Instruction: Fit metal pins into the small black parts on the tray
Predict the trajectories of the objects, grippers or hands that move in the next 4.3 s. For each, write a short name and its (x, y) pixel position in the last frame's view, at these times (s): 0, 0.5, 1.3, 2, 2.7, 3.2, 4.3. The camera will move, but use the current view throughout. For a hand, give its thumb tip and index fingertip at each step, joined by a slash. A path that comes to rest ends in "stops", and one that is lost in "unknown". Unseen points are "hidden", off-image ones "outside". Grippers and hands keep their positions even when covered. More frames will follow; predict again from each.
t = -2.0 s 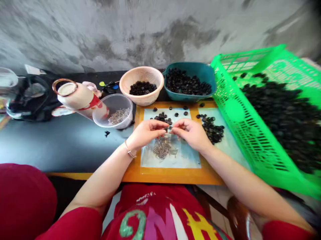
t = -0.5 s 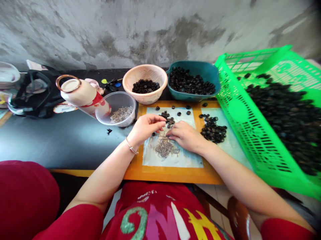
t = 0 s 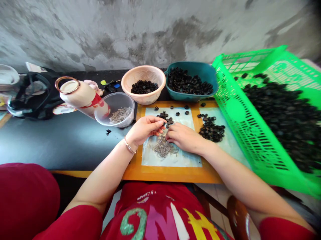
small black plastic disc: (165, 123) (165, 125) (170, 129) (169, 125) (171, 126) (173, 128) (174, 130)
left hand: (166, 123)/(166, 122) (167, 126)/(167, 123) (172, 132)/(170, 129) (173, 128)/(169, 123) (172, 128)/(171, 124) (174, 129)/(172, 126) (175, 132)/(173, 129)
right hand: (167, 140)/(167, 141) (170, 139)/(170, 140) (173, 130)/(175, 133) (189, 122)/(187, 119) (199, 131)/(198, 130) (179, 128)/(176, 128) (176, 135)/(178, 129)

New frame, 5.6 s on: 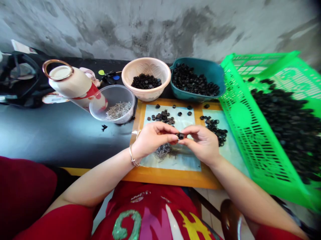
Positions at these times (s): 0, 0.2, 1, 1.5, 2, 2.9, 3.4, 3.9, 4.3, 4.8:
small black plastic disc: (178, 135) (178, 135) (177, 134) (179, 135) (179, 134) (178, 142) (178, 142) (181, 137) stops
black plastic ring cap: (181, 136) (180, 135) (179, 134) (181, 135) (181, 136) (179, 143) (178, 142) (182, 137) stops
left hand: (180, 137)/(178, 134) (179, 137)/(177, 132) (180, 134)/(176, 135) (181, 136)/(177, 136) (181, 135)/(178, 137) (184, 139)/(177, 142) (183, 140)/(175, 143) (185, 147)/(182, 132) (186, 149)/(184, 131) (182, 145)/(186, 134)
right hand: (177, 140)/(180, 134) (178, 139)/(180, 133) (179, 138)/(178, 130) (181, 139)/(181, 134) (181, 140)/(181, 135) (176, 146)/(180, 142) (175, 145)/(171, 137) (180, 139)/(178, 136) stops

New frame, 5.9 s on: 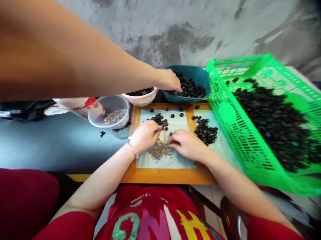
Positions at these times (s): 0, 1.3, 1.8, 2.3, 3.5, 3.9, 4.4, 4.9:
small black plastic disc: hidden (152, 130) (166, 134) (167, 134) (168, 132) (167, 131) (168, 132) (169, 133)
black plastic ring cap: hidden hidden hidden hidden (192, 117) (175, 130) (173, 133) (172, 134)
left hand: (159, 132)/(162, 130) (153, 132)/(155, 132) (167, 137)/(167, 132) (168, 137)/(166, 133) (170, 135)/(166, 131) (169, 133)/(166, 128) (170, 134)/(167, 130) (170, 135)/(168, 131)
right hand: (169, 145)/(168, 146) (171, 137)/(169, 139) (168, 133)/(171, 133) (169, 133)/(170, 134) (189, 119)/(189, 116) (174, 134)/(170, 125) (172, 136)/(172, 132) (171, 137)/(171, 132)

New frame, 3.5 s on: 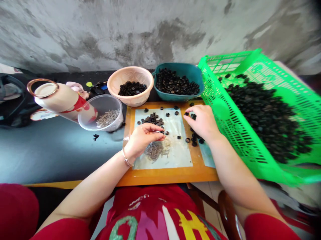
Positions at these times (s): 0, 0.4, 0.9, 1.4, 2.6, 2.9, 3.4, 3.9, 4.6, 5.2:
small black plastic disc: (162, 132) (162, 130) (163, 132) (164, 132) (164, 137) (164, 139) (164, 140) (165, 141) (165, 141) (168, 140)
black plastic ring cap: (187, 115) (170, 129) (168, 133) (167, 133) (165, 138) (165, 139) (165, 140) (165, 141) (166, 141) (169, 140)
left hand: (165, 135)/(161, 130) (164, 132)/(161, 128) (164, 134)/(162, 129) (165, 135)/(162, 131) (166, 132)/(162, 137) (167, 133)/(163, 140) (168, 134)/(164, 140) (170, 137)/(162, 143) (171, 135)/(163, 144) (170, 136)/(166, 143)
right hand: (184, 117)/(184, 114) (169, 133)/(165, 124) (167, 135)/(167, 131) (166, 136)/(165, 132) (165, 139)/(165, 135) (164, 141)/(166, 140) (164, 144)/(159, 137) (162, 145)/(163, 141) (163, 144)/(165, 143) (166, 143)/(165, 141)

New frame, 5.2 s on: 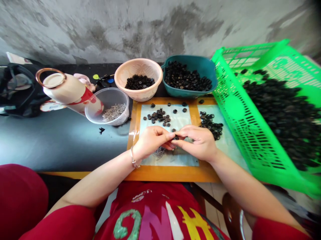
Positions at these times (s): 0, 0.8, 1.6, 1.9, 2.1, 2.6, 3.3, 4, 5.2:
small black plastic disc: hidden hidden hidden hidden (145, 131) (163, 132) (170, 132) (172, 131) (173, 132)
left hand: (179, 134)/(173, 140) (183, 146)/(181, 134) (153, 122)/(153, 116) (152, 131)/(149, 124) (148, 134)/(147, 131) (163, 134)/(163, 131) (171, 133)/(170, 129) (174, 133)/(169, 129) (178, 133)/(174, 130)
right hand: (174, 141)/(173, 139) (174, 140)/(172, 136) (198, 118)/(193, 120) (174, 143)/(175, 145) (176, 138)/(177, 141) (176, 133)/(174, 132) (174, 135)/(174, 131) (175, 134)/(175, 128) (177, 130)/(176, 126)

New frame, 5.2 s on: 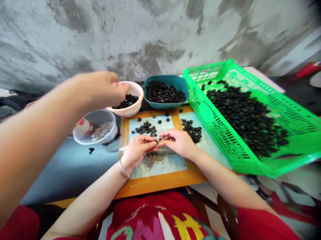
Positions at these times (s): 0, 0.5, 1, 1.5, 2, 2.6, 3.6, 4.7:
black plastic ring cap: hidden (185, 124) (164, 137) (161, 142) (161, 142) (161, 143) (159, 145) (160, 148)
left hand: (161, 142)/(158, 140) (146, 123)/(142, 124) (153, 138)/(152, 139) (158, 142)/(156, 140) (158, 143)/(157, 142) (159, 144)/(158, 143) (157, 142)/(157, 144) (159, 147)/(158, 145)
right hand: (161, 139)/(160, 136) (181, 125)/(181, 123) (164, 138)/(162, 134) (161, 145)/(160, 139) (160, 146)/(160, 140) (159, 147)/(160, 141) (158, 148)/(159, 142) (159, 152)/(161, 146)

